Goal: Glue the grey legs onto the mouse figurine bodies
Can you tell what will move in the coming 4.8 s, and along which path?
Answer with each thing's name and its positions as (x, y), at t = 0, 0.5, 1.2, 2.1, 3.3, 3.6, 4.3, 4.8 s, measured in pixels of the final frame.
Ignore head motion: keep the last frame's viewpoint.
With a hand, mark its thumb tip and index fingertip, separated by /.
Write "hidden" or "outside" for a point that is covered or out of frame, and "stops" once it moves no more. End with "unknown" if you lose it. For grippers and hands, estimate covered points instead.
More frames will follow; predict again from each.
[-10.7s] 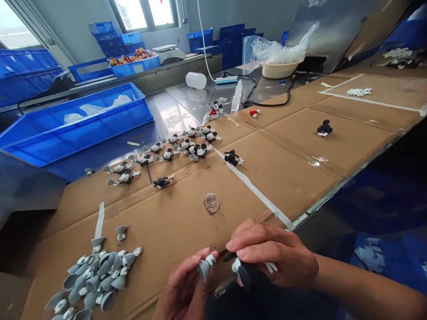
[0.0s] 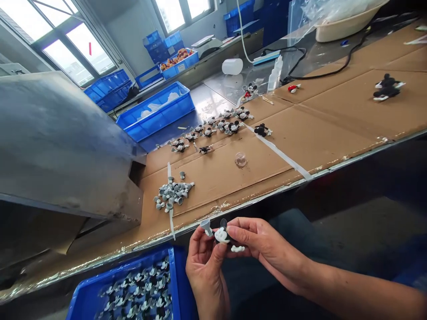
black mouse figurine body: (225, 236) (216, 280) (225, 259) (223, 260) (239, 269) (235, 263) (242, 271) (246, 277)
grey cone-shaped leg piece: (207, 228) (198, 262) (228, 238) (215, 243) (223, 279) (219, 275) (228, 283) (233, 290)
left hand: (220, 238)/(202, 226) (215, 282)/(208, 258) (224, 260)/(219, 260) (217, 258)/(214, 251) (237, 283)/(215, 271) (228, 276)/(212, 266) (233, 287)/(224, 276) (232, 292)/(231, 283)
right hand: (225, 228)/(222, 238) (222, 309)/(220, 282) (226, 266)/(225, 276) (225, 259)/(222, 273) (249, 270)/(246, 264) (240, 271)/(236, 257) (242, 286)/(234, 261) (247, 292)/(241, 268)

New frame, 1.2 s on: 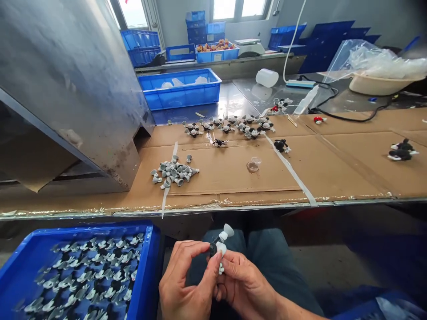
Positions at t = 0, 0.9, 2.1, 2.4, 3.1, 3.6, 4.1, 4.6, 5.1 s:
black mouse figurine body: (218, 252) (213, 252) (234, 264) (230, 258) (233, 268) (240, 274) (237, 258) (203, 260) outside
grey cone-shaped leg piece: (226, 232) (210, 233) (216, 270) (210, 265) (217, 275) (223, 283) (216, 267) (185, 262) outside
left hand: (217, 251)/(212, 251) (210, 248)/(205, 241) (226, 278)/(207, 260) (217, 269)/(204, 253) (216, 280)/(216, 267) (218, 285)/(222, 276) (228, 276)/(208, 248) (202, 267)/(195, 255) outside
right hand: (219, 258)/(211, 267) (218, 251)/(207, 264) (244, 268)/(248, 262) (232, 267)/(237, 252) (233, 282)/(231, 256) (237, 290)/(240, 265) (237, 270)/(235, 245) (202, 271)/(202, 250) outside/(150, 301)

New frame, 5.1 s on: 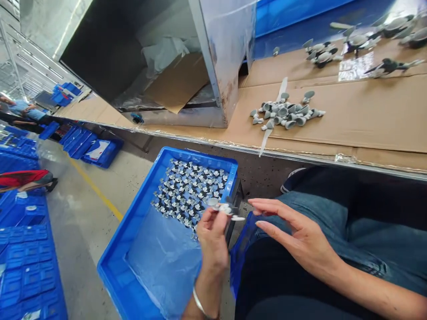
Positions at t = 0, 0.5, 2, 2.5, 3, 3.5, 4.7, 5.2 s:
black mouse figurine body: (227, 211) (153, 219) hidden hidden hidden hidden hidden hidden
grey cone-shaped leg piece: (213, 204) (145, 219) hidden hidden hidden hidden hidden hidden
grey cone-shaped leg piece: (308, 97) (308, 97) hidden hidden hidden (422, 115) outside hidden
left hand: (222, 207)/(218, 206) (146, 216)/(147, 216) (310, 95)/(302, 95) (314, 78)/(304, 86) unknown
right hand: (257, 221)/(251, 206) (265, 216)/(264, 214) outside outside outside outside outside outside

